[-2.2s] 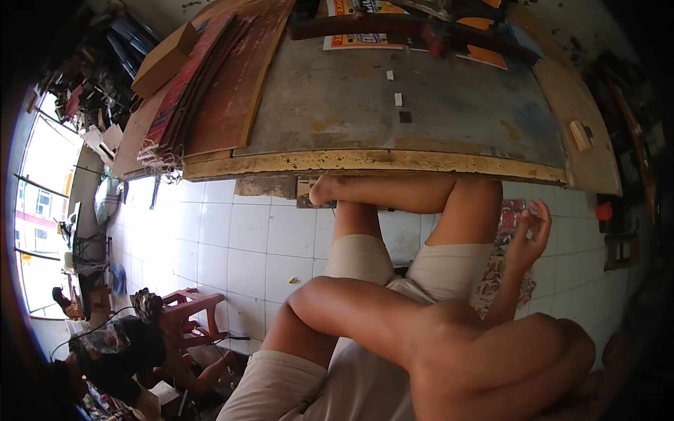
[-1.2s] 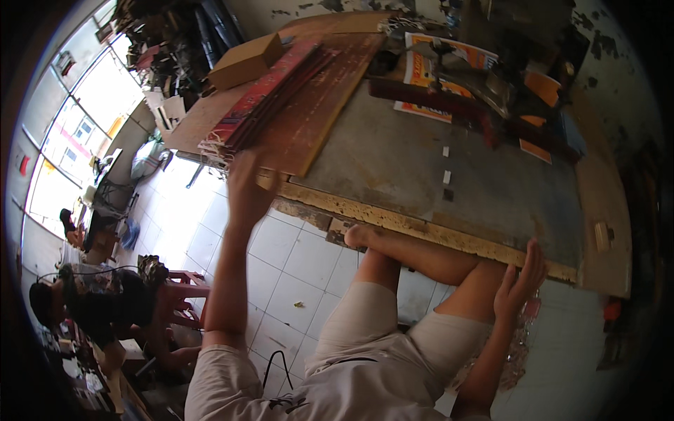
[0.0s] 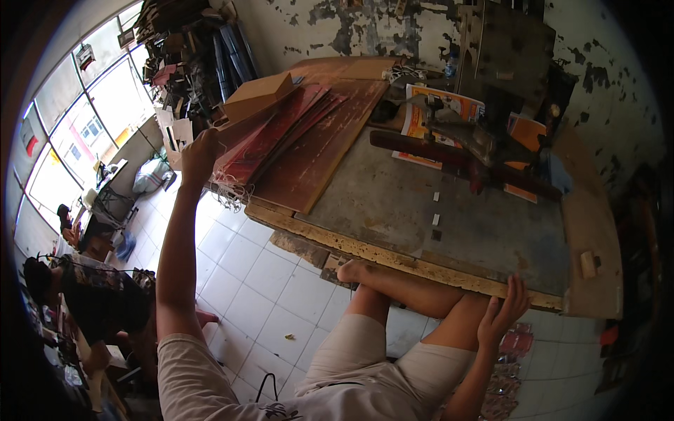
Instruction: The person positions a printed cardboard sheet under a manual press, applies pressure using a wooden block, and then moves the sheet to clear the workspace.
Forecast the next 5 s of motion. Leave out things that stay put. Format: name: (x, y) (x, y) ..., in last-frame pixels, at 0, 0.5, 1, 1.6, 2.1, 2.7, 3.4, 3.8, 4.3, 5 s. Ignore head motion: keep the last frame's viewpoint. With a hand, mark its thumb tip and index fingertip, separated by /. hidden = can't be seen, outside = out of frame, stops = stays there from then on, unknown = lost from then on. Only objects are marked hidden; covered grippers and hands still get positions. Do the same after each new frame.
long red printed cardboard sheet: (258, 132) (298, 206) (349, 248) (379, 251) (389, 251) (395, 252) (373, 243) (390, 257) (397, 266) (506, 328)
left hand: (215, 139)/(215, 133) (329, 309)/(335, 300) (311, 229)/(289, 202) (324, 203)/(340, 218) (334, 221)/(344, 239) (343, 226)/(353, 240) (296, 201)/(303, 198) (277, 211)/(271, 190) (277, 199)/(283, 190) (433, 265)/(434, 253)
right hand: (496, 297)/(512, 278) (394, 304)/(364, 298) (394, 333)/(392, 314) (423, 362)/(423, 345) (424, 355)/(423, 343) (424, 355)/(422, 344) (492, 333)/(502, 313) (504, 320)/(517, 288) (505, 332)/(513, 301) (501, 410)/(518, 385)

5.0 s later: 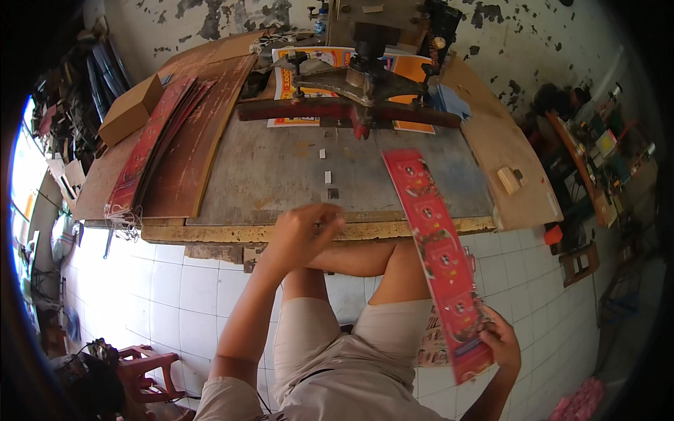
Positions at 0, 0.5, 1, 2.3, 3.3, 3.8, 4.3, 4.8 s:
long red printed cardboard sheet: (442, 261) (367, 252) (367, 252) (363, 261) stops
left hand: (339, 225)/(336, 212) (344, 223)/(341, 194) (342, 227)/(337, 198) (340, 240)/(336, 211) (341, 244)/(337, 212) (342, 243)/(339, 212) (344, 244)/(339, 211) (324, 249)/(333, 218)
right hand: (477, 336)/(482, 308) (396, 321)/(403, 282) (412, 284)/(420, 257) (372, 218)/(376, 194) (372, 220)/(376, 195) (374, 220)/(378, 195) (374, 219)/(378, 195) (497, 185)/(505, 173)

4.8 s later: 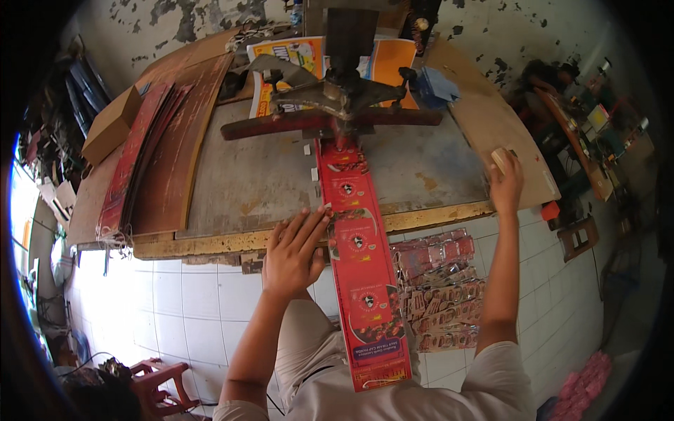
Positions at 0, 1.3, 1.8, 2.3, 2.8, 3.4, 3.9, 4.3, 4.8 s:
wooden block: (501, 160) (403, 195) stops
right hand: (491, 168)/(497, 154) (453, 174)/(450, 158) (454, 179)/(453, 166) (452, 177)/(453, 169) (453, 152)/(452, 145) (419, 177)/(407, 159) (421, 181)/(410, 156) (417, 174)/(414, 150) (417, 166)/(423, 141)

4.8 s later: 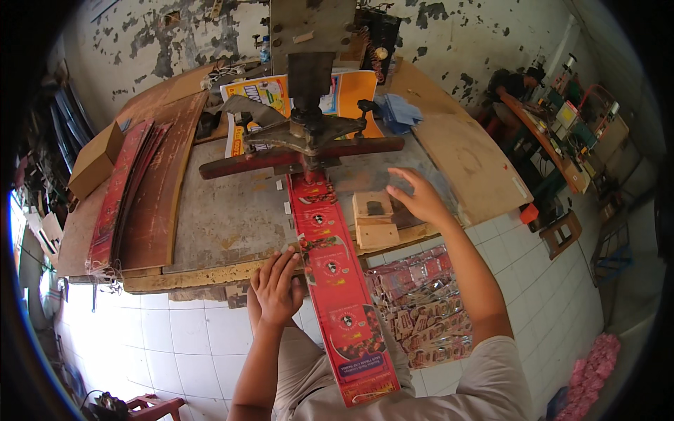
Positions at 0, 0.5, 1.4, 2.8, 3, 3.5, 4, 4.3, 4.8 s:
left hand: (291, 280)/(293, 255) (290, 268)/(283, 240) (256, 208)/(268, 215) (341, 206)/(331, 178) (340, 215)/(338, 188) (347, 221)/(354, 209) (345, 223)/(354, 208) (342, 226)/(352, 208) (340, 230)/(342, 209)
right hand: (385, 191)/(390, 166) (401, 168)/(402, 144) (438, 158)/(438, 158) (385, 202)/(388, 179) (390, 204)/(392, 183) (387, 217)/(383, 204) (385, 217)/(382, 204) (386, 216)/(385, 203) (389, 224)/(387, 206)

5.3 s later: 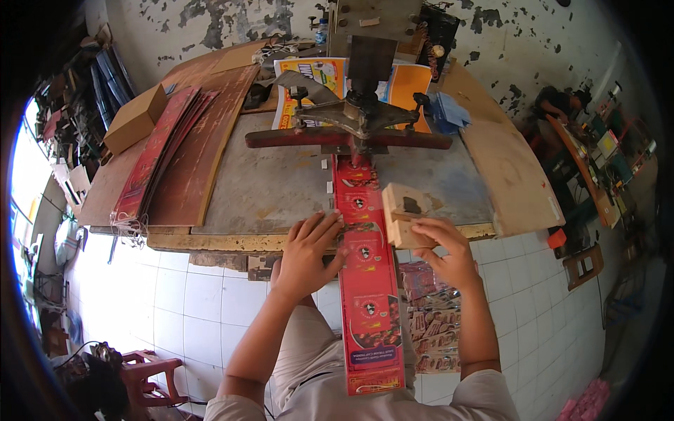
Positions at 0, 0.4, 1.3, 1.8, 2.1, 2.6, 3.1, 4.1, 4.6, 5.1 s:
wooden block: (409, 216) (367, 202) (359, 176) (358, 176) (358, 176) (372, 213) (475, 199) stops
left hand: (343, 251)/(339, 220) (342, 250)/(340, 221) (342, 252)/(340, 223) (341, 252)/(341, 222) (342, 253)/(340, 223) (329, 262)/(326, 233) (327, 262)/(322, 241) (326, 265)/(324, 241) (328, 265)/(324, 241) (339, 267)/(337, 244)
right hand: (411, 255)/(413, 226) (374, 237)/(369, 212) (360, 198)/(359, 175) unknown

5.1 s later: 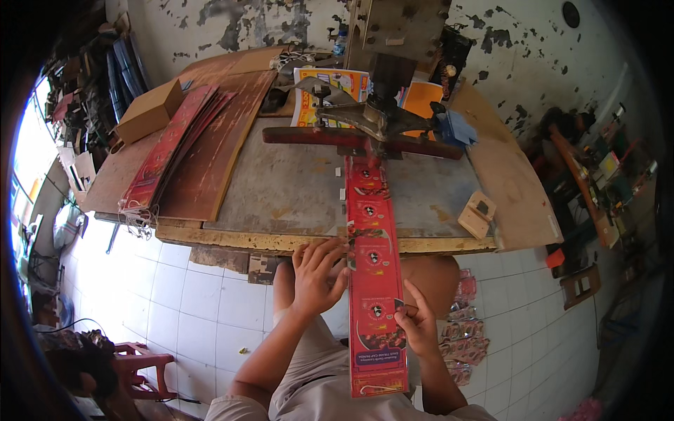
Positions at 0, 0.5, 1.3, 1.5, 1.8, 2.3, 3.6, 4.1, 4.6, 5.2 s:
long red printed cardboard sheet: (374, 272) (373, 247) (372, 253) stops
wooden block: (477, 215) (477, 215) (477, 215) (477, 215) (477, 215) (477, 215) (478, 214) (428, 221) stops
left hand: (346, 271)/(345, 248) (353, 256)/(353, 230) (346, 253)/(350, 226) (348, 252)/(351, 224) (349, 251)/(352, 223) (350, 251)/(353, 223) (349, 251)/(351, 225) stops
right hand: (397, 312)/(406, 282) (392, 266)/(396, 242) (390, 242)/(393, 222) (390, 241)/(393, 221) (390, 240)/(393, 220) (392, 240)/(394, 220) (470, 231)/(479, 214) (428, 245)/(438, 225) (479, 193)/(491, 193) (471, 174)/(471, 173)

